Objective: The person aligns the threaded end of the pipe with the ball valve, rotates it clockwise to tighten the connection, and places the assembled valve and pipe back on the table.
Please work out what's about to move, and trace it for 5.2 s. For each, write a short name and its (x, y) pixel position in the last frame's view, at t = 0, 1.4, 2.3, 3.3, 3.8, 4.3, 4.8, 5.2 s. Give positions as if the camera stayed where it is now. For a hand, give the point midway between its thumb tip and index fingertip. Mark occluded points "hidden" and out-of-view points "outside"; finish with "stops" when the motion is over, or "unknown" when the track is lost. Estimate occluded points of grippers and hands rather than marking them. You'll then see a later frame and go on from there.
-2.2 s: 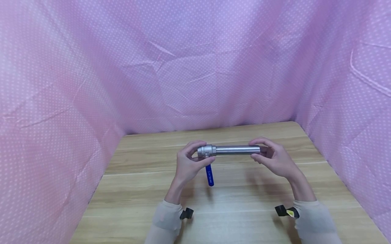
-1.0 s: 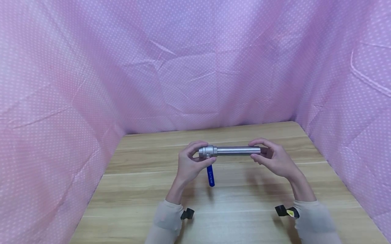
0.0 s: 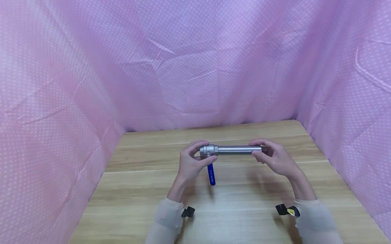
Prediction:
steel ball valve with blue handle: (209, 151) (208, 152) (208, 152) (208, 151) (208, 151) (209, 154) (209, 156) (210, 159)
threaded steel pipe: (239, 150) (240, 150) (239, 151) (238, 149) (238, 151) (240, 152) (238, 153) (238, 158)
left hand: (211, 152) (211, 152) (211, 152) (210, 151) (210, 151) (212, 154) (213, 155) (213, 160)
right hand: (252, 150) (252, 151) (252, 150) (250, 151) (250, 152) (252, 154) (248, 155) (247, 160)

